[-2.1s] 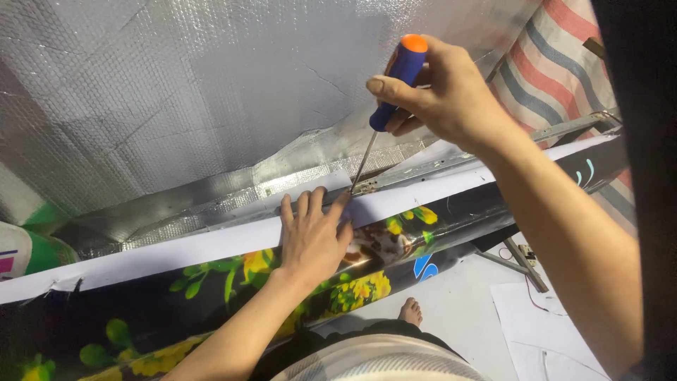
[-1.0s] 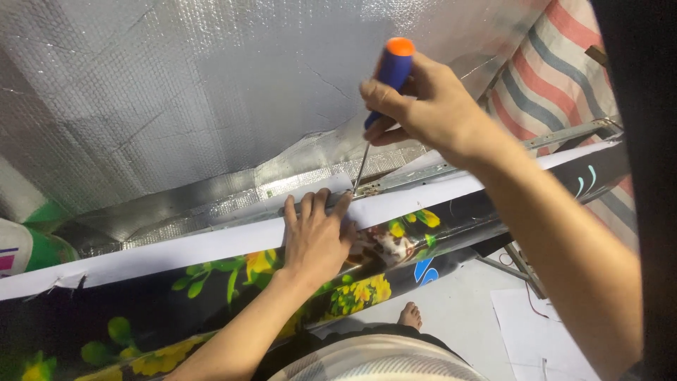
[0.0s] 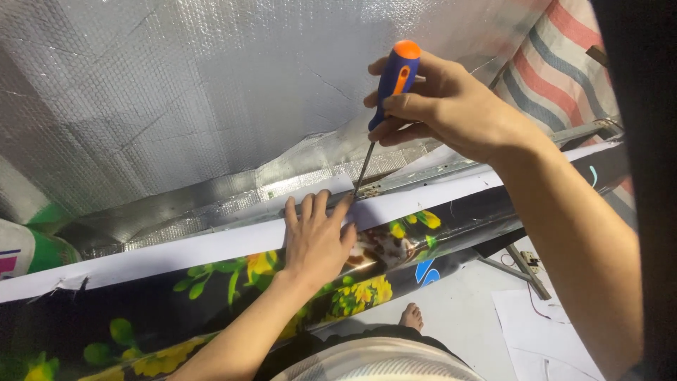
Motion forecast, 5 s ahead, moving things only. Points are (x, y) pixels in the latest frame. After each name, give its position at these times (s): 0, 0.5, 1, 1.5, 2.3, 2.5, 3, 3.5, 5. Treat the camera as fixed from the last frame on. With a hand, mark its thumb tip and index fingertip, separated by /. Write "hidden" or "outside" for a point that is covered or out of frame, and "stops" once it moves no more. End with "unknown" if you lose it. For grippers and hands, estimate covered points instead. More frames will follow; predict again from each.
right hand: (388, 104)/(373, 77) (363, 80)/(396, 101) (365, 84)/(401, 110) (374, 79)/(414, 83) (390, 98)/(386, 83) (370, 79)/(410, 84) (379, 85)/(405, 86) (383, 93)/(405, 73) (399, 88)/(392, 58)

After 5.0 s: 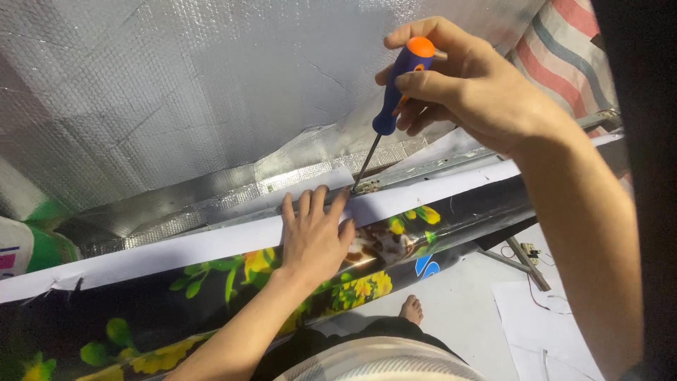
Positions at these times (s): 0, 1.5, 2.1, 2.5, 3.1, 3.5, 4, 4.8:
right hand: (398, 82)/(390, 50) (385, 107)/(366, 86) (388, 81)/(387, 59) (394, 99)/(377, 71) (382, 84)/(392, 79) (375, 68)/(388, 48) (371, 74)/(373, 58) (371, 65)/(398, 55)

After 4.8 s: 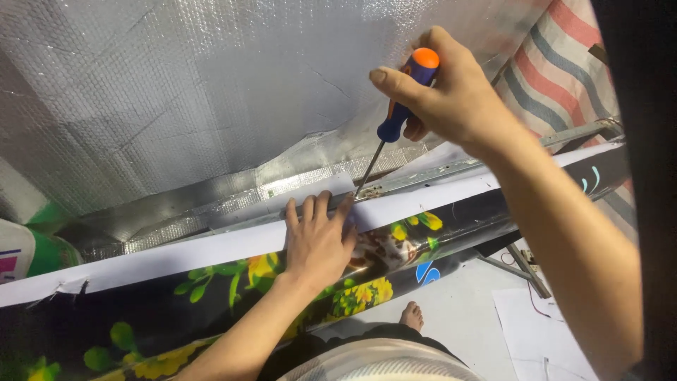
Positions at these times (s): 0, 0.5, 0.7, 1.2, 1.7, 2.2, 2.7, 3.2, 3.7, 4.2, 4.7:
right hand: (376, 76)/(401, 66) (373, 75)/(411, 72) (389, 94)/(380, 76) (393, 102)/(376, 86) (394, 100)/(386, 79) (384, 95)/(387, 91) (384, 106)/(381, 96) (393, 93)/(399, 78) (388, 78)/(418, 75) (364, 82)/(412, 76) (379, 75)/(430, 80)

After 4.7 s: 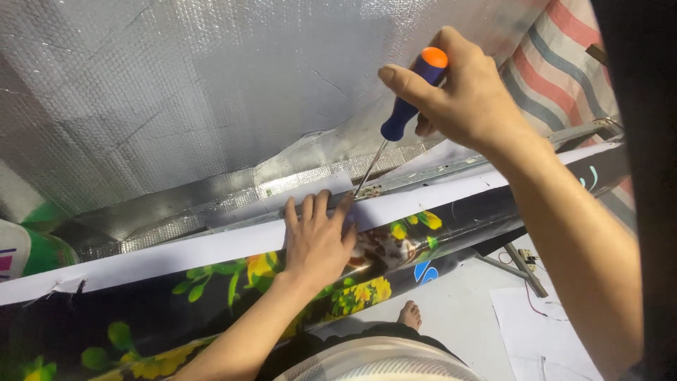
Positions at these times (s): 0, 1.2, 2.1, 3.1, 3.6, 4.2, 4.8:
blue and orange screwdriver: (397, 124) (376, 124) (377, 122) (384, 126) (385, 125) (390, 123) (402, 129)
left hand: (356, 228)/(349, 196) (356, 228)/(350, 196) (355, 226)/(349, 194) (355, 225)/(349, 194) (356, 226)/(350, 195) (356, 227)/(352, 196) (281, 62)/(289, 29)
right hand: (381, 71)/(433, 76) (391, 104)/(398, 72) (381, 93)/(366, 80) (395, 94)/(384, 74) (396, 97)/(383, 73) (368, 67)/(390, 102) (387, 77)/(401, 110)

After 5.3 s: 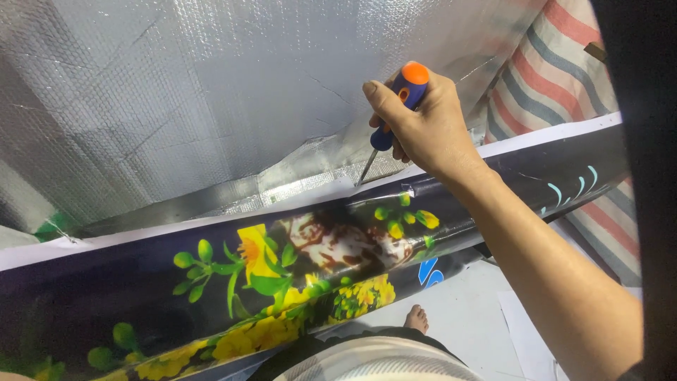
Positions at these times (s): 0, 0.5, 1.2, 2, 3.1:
blue and orange screwdriver: (385, 132) (385, 134) (379, 134) (363, 127) (365, 123)
left hand: (282, 99)/(286, 70) (321, 146)/(319, 117) (386, 168)/(370, 148) (380, 137)/(364, 144) (389, 132)/(381, 138)
right hand: (368, 83)/(380, 111) (368, 85)/(380, 113) (361, 81)/(374, 120) (347, 109)/(383, 95) (348, 87)/(386, 69)

